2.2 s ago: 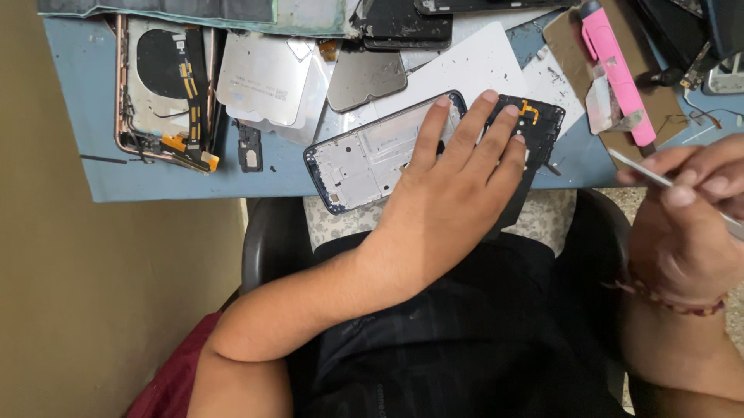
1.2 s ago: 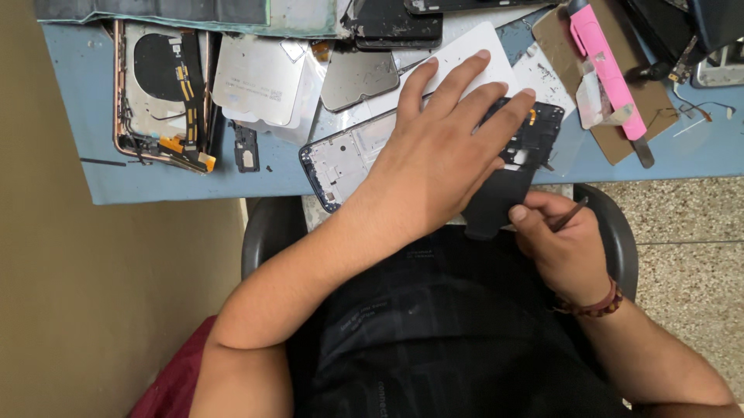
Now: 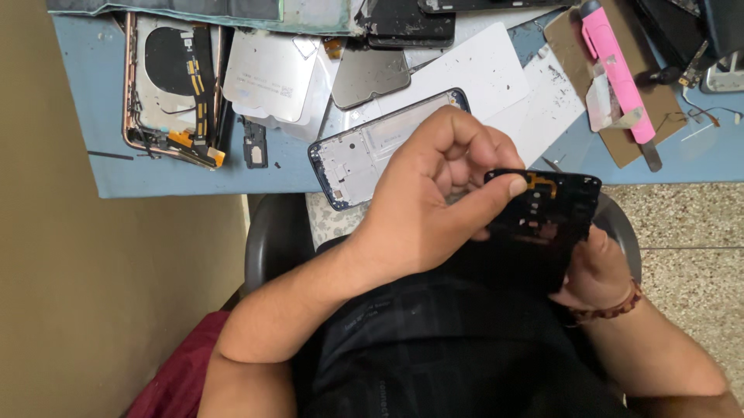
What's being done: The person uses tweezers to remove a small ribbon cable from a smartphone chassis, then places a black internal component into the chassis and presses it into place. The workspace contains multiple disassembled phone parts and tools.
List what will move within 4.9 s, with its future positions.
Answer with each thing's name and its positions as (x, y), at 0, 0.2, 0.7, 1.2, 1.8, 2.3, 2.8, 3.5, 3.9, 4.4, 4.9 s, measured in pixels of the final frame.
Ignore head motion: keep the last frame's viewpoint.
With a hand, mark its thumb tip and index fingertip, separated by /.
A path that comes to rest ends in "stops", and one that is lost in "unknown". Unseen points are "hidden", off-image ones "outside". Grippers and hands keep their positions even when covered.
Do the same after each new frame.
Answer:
black internal phone cover with flexible sheet: (535, 232) (529, 233) (528, 216) (440, 151) (356, 160) (356, 159) (358, 158) (444, 145) (459, 144) (471, 142) (471, 143)
blue-edged smartphone chassis: (384, 146) (384, 146) (384, 146) (384, 146) (376, 147) (378, 149) (380, 150) (466, 140) (473, 143) (481, 142) (481, 143)
metal tweezers: hidden hidden hidden hidden (403, 200) (397, 205) (393, 204) (479, 194) (480, 201) (492, 236) (486, 237)
left hand: (512, 186)/(485, 164) (500, 185)/(467, 164) (460, 177)/(459, 152) (307, 182)/(292, 169) (315, 197)/(302, 166) (341, 213)/(319, 175) (348, 213)/(321, 166) (412, 203)/(407, 158) (424, 200)/(427, 163) (427, 200)/(430, 163) (430, 204)/(429, 162)
right hand: (600, 232)/(535, 209) (608, 222)/(522, 203) (602, 201)/(517, 177) (457, 206)/(452, 130) (388, 211)/(362, 151) (381, 211)/(362, 154) (378, 212)/(358, 155) (452, 196)/(444, 139) (455, 202)/(447, 144) (486, 193)/(462, 182) (471, 203)/(460, 182)

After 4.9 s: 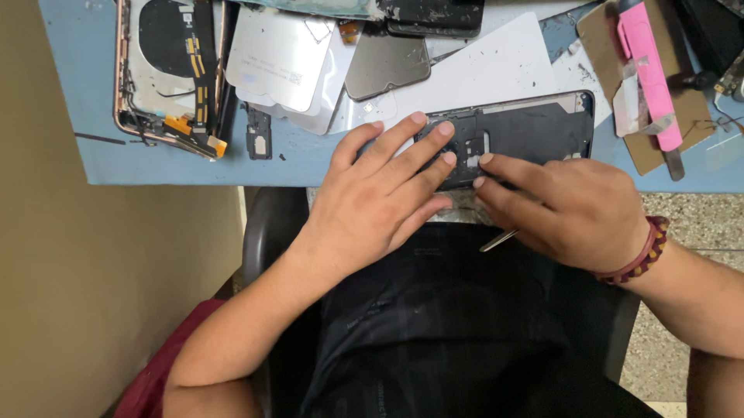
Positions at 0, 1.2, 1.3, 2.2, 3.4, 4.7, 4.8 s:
black internal phone cover with flexible sheet: (500, 142) (489, 142) (489, 144) (492, 143) (496, 148) (470, 153) (469, 154)
metal tweezers: (502, 239) (502, 185) (502, 185) (495, 204) (594, 209) (606, 234) (592, 237)
left hand: (445, 203)/(446, 158) (442, 198)/(445, 163) (442, 198)/(444, 163) (443, 197)/(443, 160) (443, 196)/(444, 161) (482, 230)/(441, 163) (488, 226)/(439, 163)
right hand: (487, 203)/(478, 180) (484, 201)/(474, 149) (484, 201)/(473, 149) (475, 201)/(470, 152) (543, 194)/(572, 129) (546, 223)/(529, 175) (540, 225)/(520, 174)

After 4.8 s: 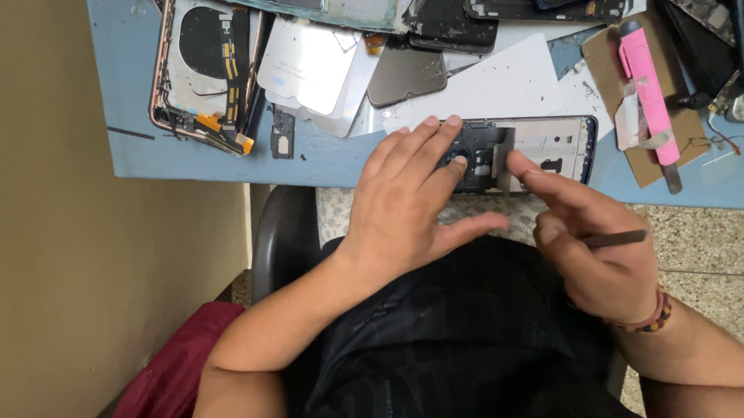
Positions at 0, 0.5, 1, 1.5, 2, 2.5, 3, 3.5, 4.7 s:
metal tweezers: (602, 240) (635, 223) (570, 227) (575, 213) (566, 225) (580, 206) (583, 209) (566, 209) (524, 211)
left hand: (502, 226)/(456, 164) (494, 193)/(458, 169) (496, 194)/(458, 169) (498, 193)/(460, 168) (495, 194)/(458, 169) (495, 194)/(459, 169) (496, 195)/(459, 171) (493, 190)/(460, 165) (483, 188)/(460, 167)
right hand: (551, 228)/(534, 178) (568, 208)/(559, 166) (533, 220)/(533, 177) (540, 195)/(545, 172) (537, 206)/(534, 190) (543, 191)/(544, 173) (549, 185)/(567, 191) (534, 205)/(532, 186) (531, 207)/(516, 179)

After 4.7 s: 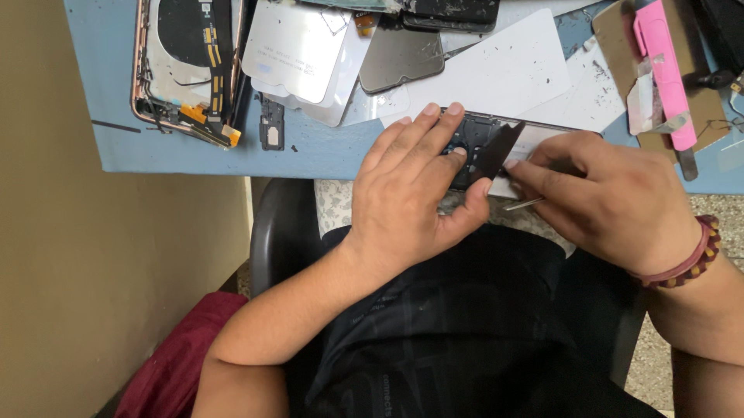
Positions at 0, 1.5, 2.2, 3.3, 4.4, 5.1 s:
black internal phone cover with flexible sheet: (484, 151) (485, 152) (484, 153) (498, 165) (512, 159) (509, 159)
blue-edged smartphone chassis: (514, 154) (508, 156) (507, 157) (506, 167) (516, 159) (517, 159)
metal tweezers: (525, 203) (506, 204) (503, 206) (553, 224) (643, 174) (573, 204)
left hand: (482, 181)/(457, 159) (484, 184)/(454, 157) (482, 183)/(456, 158) (502, 204)/(455, 161) (471, 198)/(462, 158) (475, 205)/(466, 160)
right hand: (533, 199)/(517, 170) (502, 201)/(504, 173) (502, 203)/(500, 176) (528, 206)/(539, 190) (614, 148)/(621, 144) (561, 172)/(563, 149)

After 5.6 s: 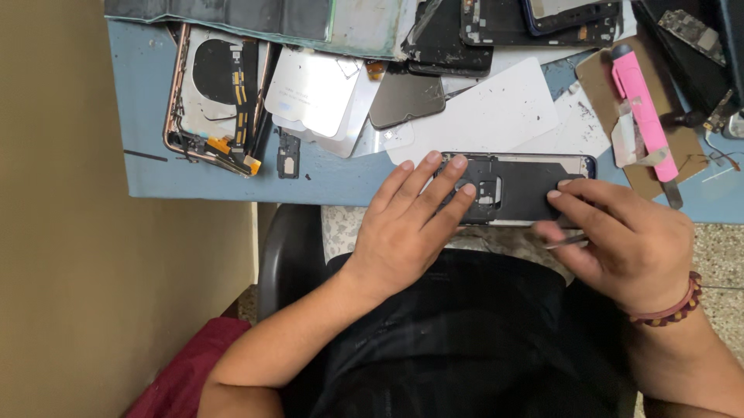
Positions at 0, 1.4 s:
black internal phone cover with flexible sheet: (508, 189) (523, 227)
blue-edged smartphone chassis: (513, 189) (532, 228)
metal tweezers: (567, 242) (606, 265)
left hand: (457, 219)/(469, 188) (468, 241)/(482, 226)
right hand: (542, 224)/(557, 197) (559, 284)/(577, 228)

